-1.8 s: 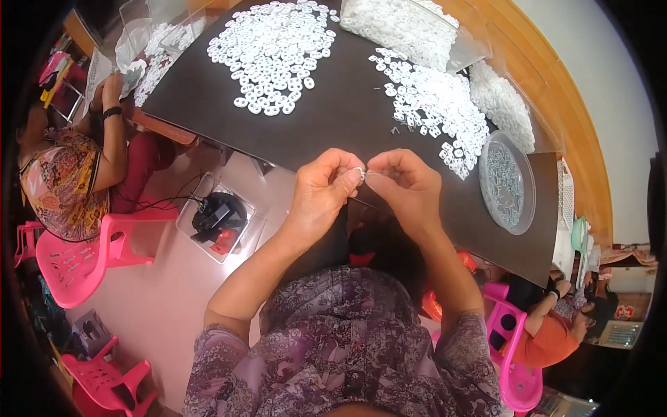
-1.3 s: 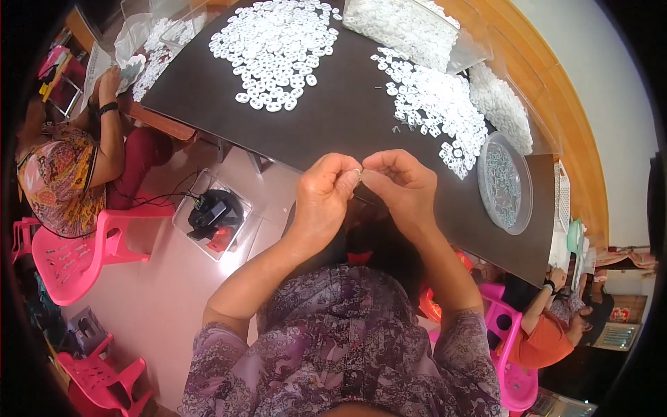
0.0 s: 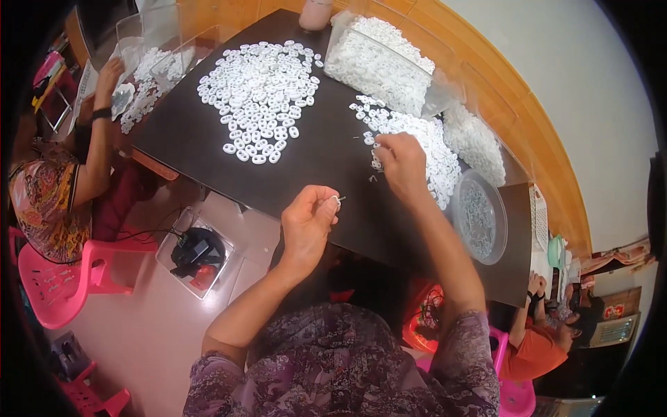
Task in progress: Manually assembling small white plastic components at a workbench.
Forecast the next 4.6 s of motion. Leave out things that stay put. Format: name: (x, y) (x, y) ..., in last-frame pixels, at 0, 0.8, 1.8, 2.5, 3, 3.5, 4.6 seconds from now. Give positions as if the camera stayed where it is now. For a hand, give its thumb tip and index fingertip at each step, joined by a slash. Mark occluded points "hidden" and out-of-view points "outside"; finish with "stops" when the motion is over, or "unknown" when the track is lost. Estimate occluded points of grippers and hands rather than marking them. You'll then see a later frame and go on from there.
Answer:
small white plastic insert: (337, 200) (338, 201) (326, 211) (326, 212) (330, 212) (336, 210) (332, 218)
white oval plastic shell: hidden (361, 149) (342, 201) (335, 204) (333, 208) (335, 205) (332, 213)
small metal spring clip: (343, 198) (344, 198) (332, 207) (329, 209) hidden hidden hidden
left hand: (335, 198)/(337, 198) (336, 199)/(338, 197) (325, 210)/(329, 203) (325, 214)/(327, 203) (330, 212)/(332, 197) (328, 207)/(331, 193) (324, 217)/(328, 204)
right hand: (381, 149)/(382, 141) (364, 152)/(363, 147) (348, 203)/(341, 190) (342, 207)/(336, 196) (342, 212)/(337, 203) (340, 218)/(338, 198) (336, 225)/(338, 205)

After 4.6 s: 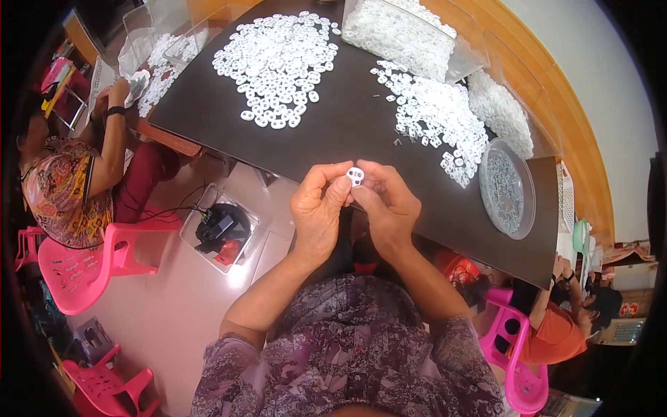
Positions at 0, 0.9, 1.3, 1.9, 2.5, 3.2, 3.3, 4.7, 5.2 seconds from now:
small white plastic insert: (355, 180) (351, 181) (347, 186) (354, 187) (363, 184) (372, 178) (372, 178) hidden hidden
white oval plastic shell: (355, 175) (352, 180) (348, 186) (354, 187) (363, 184) (372, 177) (372, 177) (527, 104) hidden
left hand: (347, 179)/(350, 166) (342, 181)/(347, 172) (338, 183)/(341, 180) (341, 178)/(348, 182) (353, 181)/(360, 174) (365, 174)/(373, 164) (366, 174)/(373, 163) (364, 116)/(365, 110) (370, 96)/(370, 93)
right hand: (360, 189)/(361, 166) (350, 191)/(356, 177) (354, 190)/(354, 179) (358, 192)/(357, 182) (369, 191)/(367, 179) (385, 181)/(381, 170) (384, 180)/(380, 170) (532, 107)/(529, 104) (533, 100)/(533, 98)

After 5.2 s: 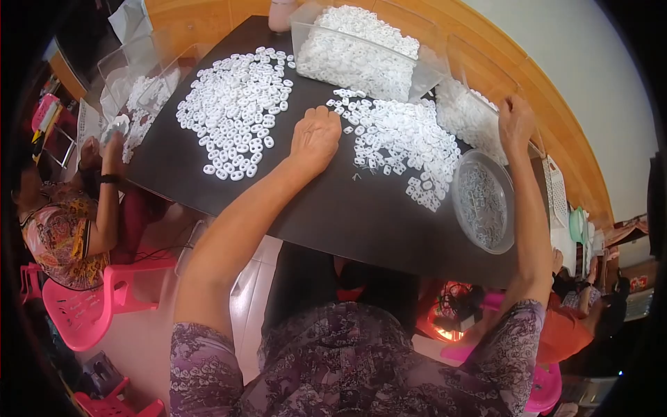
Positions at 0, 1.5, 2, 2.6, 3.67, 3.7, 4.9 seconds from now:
small white plastic insert: hidden (336, 182) (327, 221) (318, 227) (316, 227) (316, 227) (316, 210)
small metal spring clip: hidden (362, 195) (332, 222) (324, 230) (321, 229) (320, 229) (323, 208)
left hand: (326, 130)/(327, 127) (333, 173)/(335, 182) (326, 221)/(331, 212) (319, 229)/(322, 221) (317, 231)/(318, 221) (317, 231)/(318, 221) (315, 213)/(318, 203)
right hand: (502, 102)/(502, 100) (366, 199)/(366, 195) (338, 227)/(336, 223) (331, 231)/(329, 228) (327, 229)/(323, 227) (327, 228)/(324, 227) (373, 133)/(371, 128)

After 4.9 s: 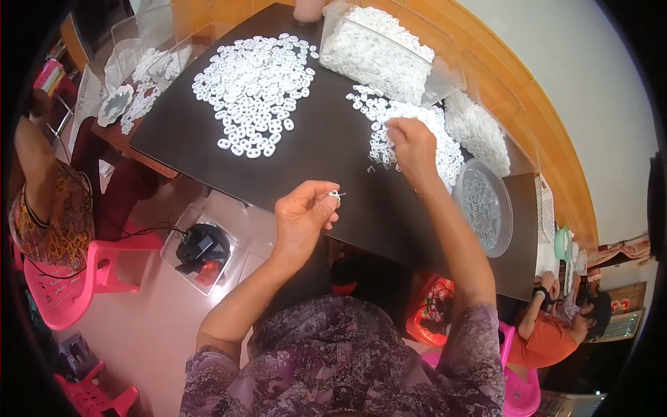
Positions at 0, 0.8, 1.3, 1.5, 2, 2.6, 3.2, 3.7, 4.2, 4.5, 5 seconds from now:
small white plastic insert: (335, 195) (337, 197) (332, 193) (332, 194) (331, 193) (329, 191) (321, 200) (317, 203) stops
small metal spring clip: (342, 194) (344, 197) (340, 192) (339, 192) (340, 191) (337, 189) (328, 199) (326, 199) stops
white oval plastic shell: hidden hidden hidden hidden (361, 123) (349, 168) (337, 191) (327, 194) (327, 195) (332, 191) (331, 197)
small white plastic insert: hidden (344, 106) (350, 121) stops
left hand: (334, 197)/(336, 189) (336, 200)/(338, 192) (333, 194)/(336, 186) (332, 196)/(335, 187) (332, 195)/(334, 187) (330, 193)/(332, 180) (324, 203)/(326, 192) (319, 206)/(321, 194) stops
right hand: (392, 130)/(389, 125) (350, 102)/(352, 102) (347, 145)/(352, 145) (358, 138)/(359, 133) (364, 120)/(362, 114) (352, 163)/(347, 163) (346, 191)/(340, 184) (335, 198)/(331, 185) (336, 199)/(333, 181) (340, 193)/(336, 179) (338, 186)/(329, 188)

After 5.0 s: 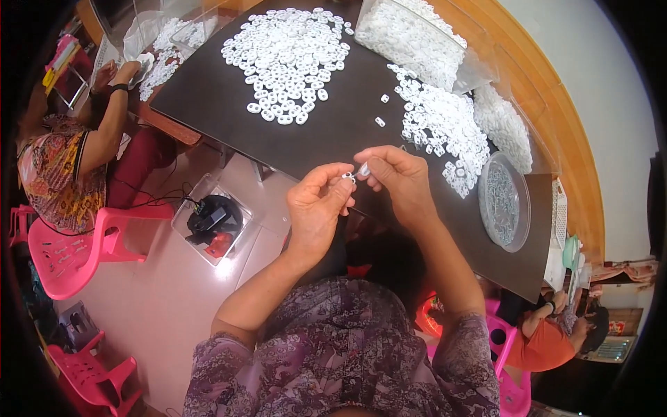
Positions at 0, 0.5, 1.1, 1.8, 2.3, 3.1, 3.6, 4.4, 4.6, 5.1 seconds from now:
small white plastic insert: (348, 177) (345, 177) (344, 180) (347, 177) (354, 179) (364, 185) (356, 189) stops
white oval plastic shell: (364, 171) (363, 169) (357, 172) (353, 175) (354, 176) (364, 180) (357, 188) stops
right hand: (373, 160)/(362, 162) (369, 168)/(361, 159) (367, 172)/(361, 164) (365, 174)/(359, 165) (366, 178)/(360, 168) (367, 192)/(371, 174) (357, 199)/(362, 182) (352, 195)/(364, 182) stops

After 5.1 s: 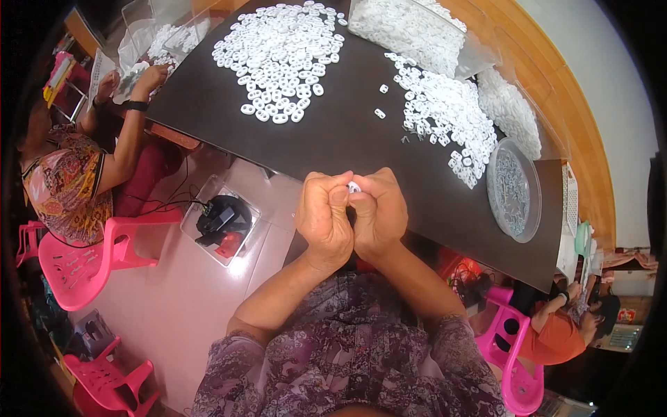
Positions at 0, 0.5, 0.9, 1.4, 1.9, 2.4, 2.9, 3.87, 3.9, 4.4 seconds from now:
small white plastic insert: (354, 188) (383, 171) (544, 86) hidden hidden hidden hidden hidden hidden hidden
white oval plastic shell: (354, 188) (383, 171) (544, 86) hidden hidden hidden hidden hidden hidden hidden
small white plastic insert: (379, 114) (379, 114) (379, 114) (375, 131) (369, 151) (364, 169) (365, 168) (367, 172) (367, 172) (363, 182)
small metal spring clip: hidden hidden hidden hidden hidden hidden (404, 139) (376, 174) (376, 175) (370, 181)
left hand: (345, 183)/(346, 178) (360, 173)/(366, 160) (357, 120)/(360, 113) (373, 110)/(375, 110) (373, 150)/(372, 142) (367, 166)/(367, 165) (368, 166)/(367, 166) (373, 175)/(374, 170) (373, 176)/(374, 171) (366, 184)/(364, 180)
right hand: (348, 191)/(358, 181) (395, 172)/(397, 164) (546, 89)/(547, 86) (495, 102)/(495, 96) (391, 158)/(387, 149) (378, 178)/(375, 175) (414, 139)/(416, 136) (383, 177)/(383, 163) (382, 177)/(383, 164) (377, 182)/(377, 169)

